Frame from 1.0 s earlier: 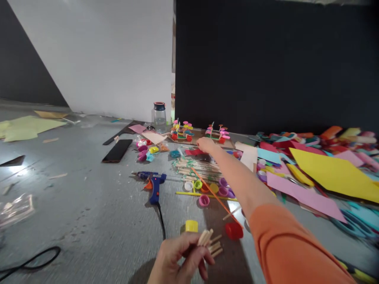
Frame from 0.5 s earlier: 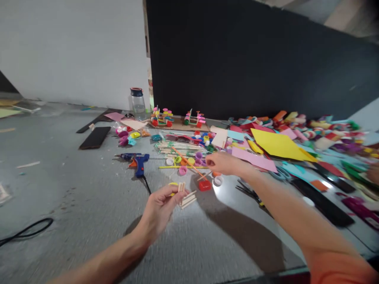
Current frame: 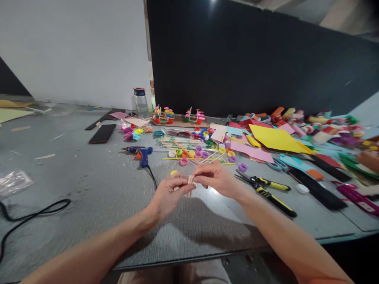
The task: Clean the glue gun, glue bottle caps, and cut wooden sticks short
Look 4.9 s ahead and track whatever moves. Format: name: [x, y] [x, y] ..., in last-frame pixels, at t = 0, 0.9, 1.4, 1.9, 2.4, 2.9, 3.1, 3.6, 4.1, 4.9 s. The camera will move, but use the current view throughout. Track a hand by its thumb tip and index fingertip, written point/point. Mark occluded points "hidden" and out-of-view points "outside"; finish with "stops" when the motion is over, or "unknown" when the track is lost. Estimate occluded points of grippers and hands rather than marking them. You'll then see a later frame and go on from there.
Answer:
bundle of short wooden sticks: [191, 184] [198, 196] [193, 190] [191, 188] [194, 192] [193, 194] [197, 194] [194, 194] [194, 189] [193, 194]
black and yellow snips: [258, 184] [258, 184] [259, 187] [239, 185] [214, 182] [214, 188] [216, 187] [216, 190] [218, 185] [219, 190]
left hand: [194, 185]/[194, 195] [201, 201]/[204, 208] [200, 191]/[202, 197] [200, 188]/[200, 191] [199, 195]/[202, 197] [198, 197]/[201, 205] [198, 197]/[202, 205] [198, 197]/[204, 200] [196, 193]/[200, 200] [197, 195]/[199, 201]
right hand: [193, 178]/[191, 181] [197, 196]/[199, 201] [254, 191]/[255, 180] unknown

